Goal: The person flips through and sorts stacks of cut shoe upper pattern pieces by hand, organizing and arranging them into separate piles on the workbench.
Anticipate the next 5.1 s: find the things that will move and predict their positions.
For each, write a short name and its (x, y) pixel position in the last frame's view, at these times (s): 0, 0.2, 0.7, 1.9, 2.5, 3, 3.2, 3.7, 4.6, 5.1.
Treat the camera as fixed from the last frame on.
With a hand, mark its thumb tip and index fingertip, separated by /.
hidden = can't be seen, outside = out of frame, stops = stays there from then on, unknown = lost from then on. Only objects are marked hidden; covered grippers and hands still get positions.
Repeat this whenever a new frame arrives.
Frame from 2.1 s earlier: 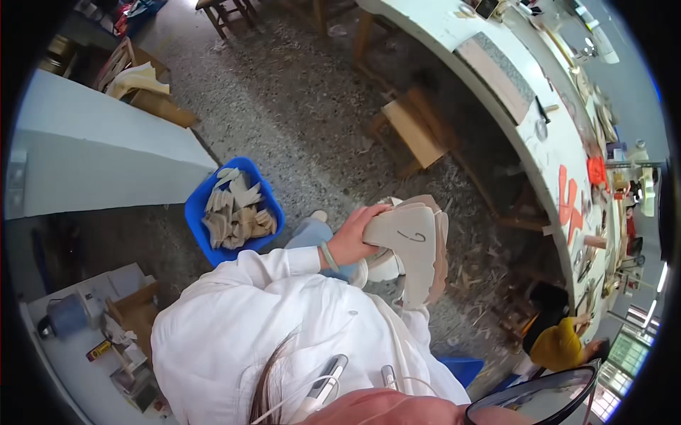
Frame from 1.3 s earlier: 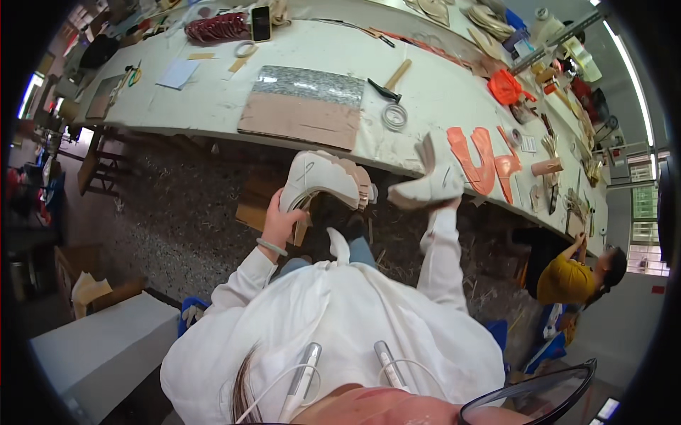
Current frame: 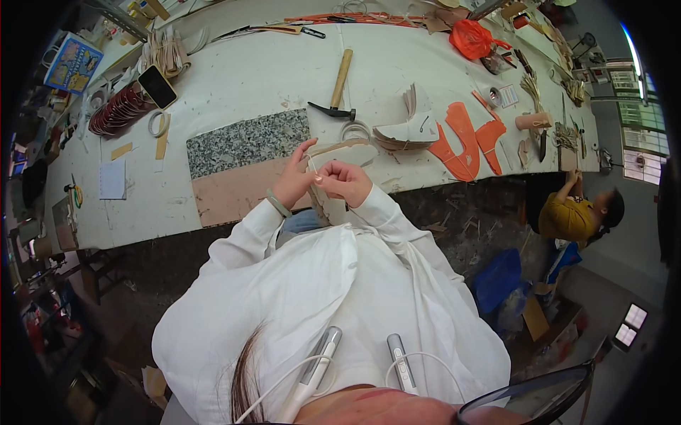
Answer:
stack of beige shoe pattern pieces: (338, 159) (333, 177) (340, 166) (215, 138) (204, 149) (205, 144) (207, 143) (203, 144) (199, 146) (166, 148)
left hand: (323, 172)/(311, 143) (328, 179)/(321, 150) (323, 165)/(338, 148) (200, 145)/(209, 129) (199, 159)/(214, 146) (205, 154)/(211, 142) (206, 153)/(212, 142) (207, 155)/(210, 144) (203, 159)/(206, 152) (169, 153)/(166, 145)
right hand: (321, 175)/(322, 176) (346, 147)/(348, 150) (369, 164)/(368, 162) (249, 152)/(251, 130) (220, 168)/(219, 151) (226, 161)/(221, 145) (229, 166)/(225, 146) (235, 157)/(226, 139) (219, 172)/(216, 146) (229, 167)/(226, 148)

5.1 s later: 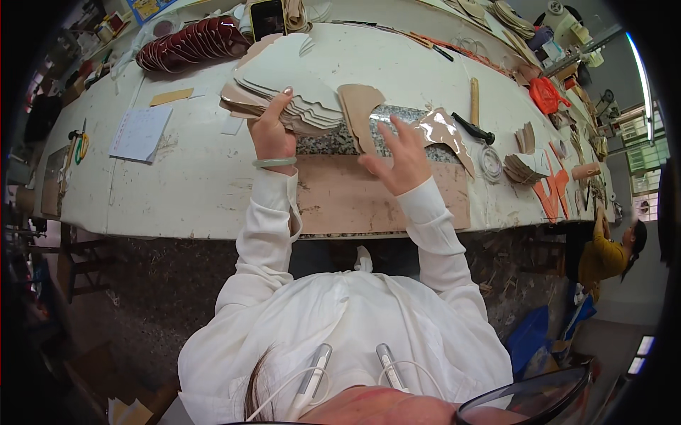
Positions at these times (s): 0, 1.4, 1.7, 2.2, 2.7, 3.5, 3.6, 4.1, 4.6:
stack of beige shoe pattern pieces: (279, 87) (248, 87) (254, 76) (369, 117) (466, 186) (233, 161) (230, 158) (356, 143) (363, 143)
bunch of glossy tan shoe pieces: (359, 112) (359, 112) (366, 116) (347, 121) (329, 126) stops
translucent tissue sheet: hidden (278, 106) (280, 117) (364, 197) (372, 192) (384, 185) (378, 182) hidden hidden
left hand: (282, 96)/(280, 85) (254, 102)/(257, 92) (251, 97)/(255, 80) (369, 143)/(370, 128) (458, 204)/(463, 197) (242, 174)/(246, 153) (247, 181)/(249, 164) (352, 169)/(356, 152) (364, 178)/(363, 157)
right hand: (369, 152)/(381, 121) (458, 143)/(468, 129) (386, 162)/(385, 145) (416, 174)/(427, 148) (463, 236)/(474, 221) (372, 142)/(375, 127) (368, 145)/(380, 123) (367, 200)/(384, 159) (376, 201)/(390, 166)

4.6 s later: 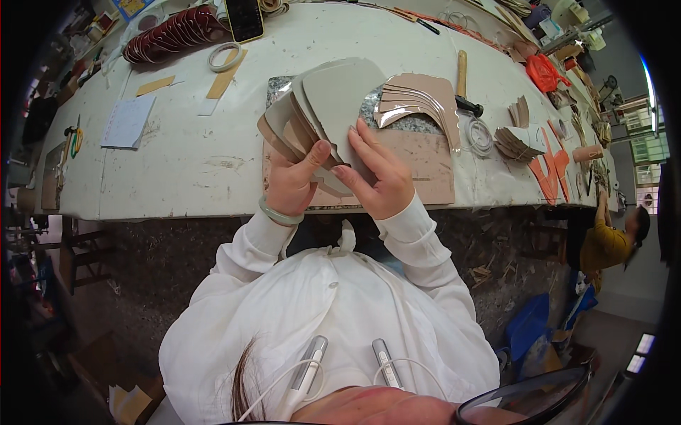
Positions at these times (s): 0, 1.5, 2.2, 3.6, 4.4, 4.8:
stack of beige shoe pattern pieces: (322, 112) (306, 115) (231, 132) (380, 114) hidden hidden
left hand: (324, 147)/(324, 125) (294, 143)/(300, 135) (233, 137)/(242, 123) (357, 143)/(360, 134) (266, 95)/(253, 69) (370, 121)/(372, 92)
right hand: (339, 171)/(352, 134) (412, 123)/(418, 111) (326, 120)/(330, 111) (530, 286)/(530, 287) (513, 148)/(516, 150) (536, 139)/(532, 140)

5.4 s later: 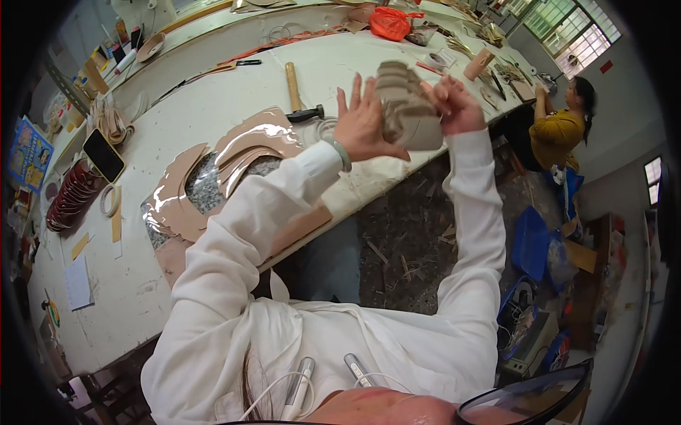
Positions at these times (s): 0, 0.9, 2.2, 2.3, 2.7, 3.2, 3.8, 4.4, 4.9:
stack of beige shoe pattern pieces: (406, 106) (389, 98) (472, 129) (484, 133) (508, 157) (498, 190) (328, 222) (271, 221) (267, 225)
white rubber band: hidden (391, 110) (425, 154) (427, 146) (389, 125) (348, 106) stops
left hand: (397, 150)/(384, 84) (407, 103)/(390, 96) (390, 145)/(387, 146) (391, 134)/(389, 134) (372, 116)/(372, 110) (425, 242)/(441, 227) (293, 244)/(319, 235) (271, 241)/(283, 232) (269, 242)/(275, 225)
right hand: (451, 83)/(446, 84) (415, 128)/(424, 118) (493, 159)/(483, 132) (501, 160)/(494, 136) (513, 167)/(519, 167) (510, 221)/(509, 199) (370, 205)/(340, 173) (281, 244)/(283, 215) (295, 230)/(293, 207)

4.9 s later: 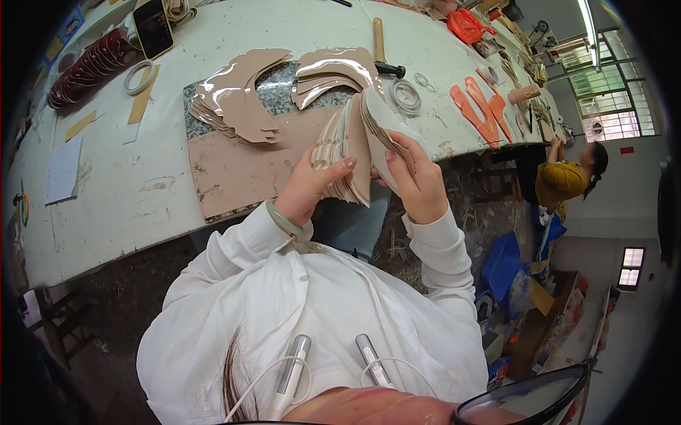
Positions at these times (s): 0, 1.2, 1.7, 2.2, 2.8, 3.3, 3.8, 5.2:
stack of beige shoe pattern pieces: (364, 147) (366, 143) (363, 140) (360, 144) (349, 141) (349, 148) (355, 141) (336, 143)
left hand: (352, 165)/(349, 153) (340, 165)/(322, 145) (342, 171)/(323, 139) (340, 176)/(314, 136) (338, 173)/(322, 135) (336, 157)/(320, 127) (330, 147)/(316, 118) (286, 11)/outside
right hand: (389, 161)/(387, 141) (349, 187)/(364, 165) (368, 186)/(366, 157) (463, 44)/(451, 34) (368, 156)/(357, 127) (399, 170)/(390, 156) (423, 153)/(433, 121) (374, 157)/(374, 129)

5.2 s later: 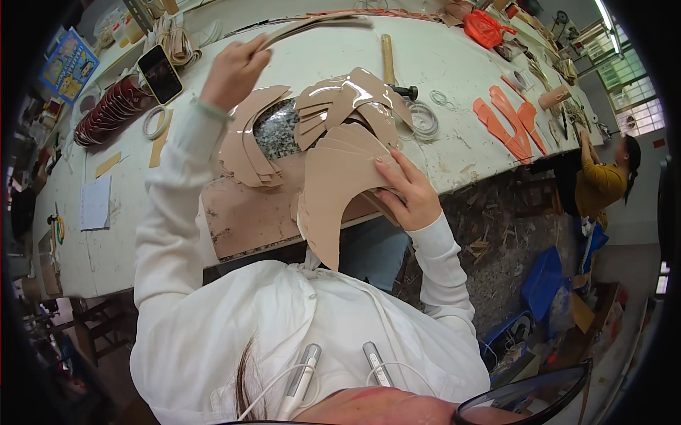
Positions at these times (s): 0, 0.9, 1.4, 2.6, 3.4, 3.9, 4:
stack of beige shoe pattern pieces: (343, 181) (353, 182) (353, 182) (349, 169) (357, 171) (359, 169) (362, 168)
left hand: (268, 52)/(272, 37) (218, 151)/(206, 140) (235, 178)/(217, 160) (334, 229)/(314, 183) (327, 226)/(312, 187) (332, 224)/(317, 183) (334, 225)/(319, 183)
right hand: (382, 194)/(378, 165) (401, 88)/(406, 83) (284, 79)/(290, 65) (348, 173)/(367, 115) (382, 71)/(405, 63) (383, 182)/(394, 144) (384, 182)/(397, 143)

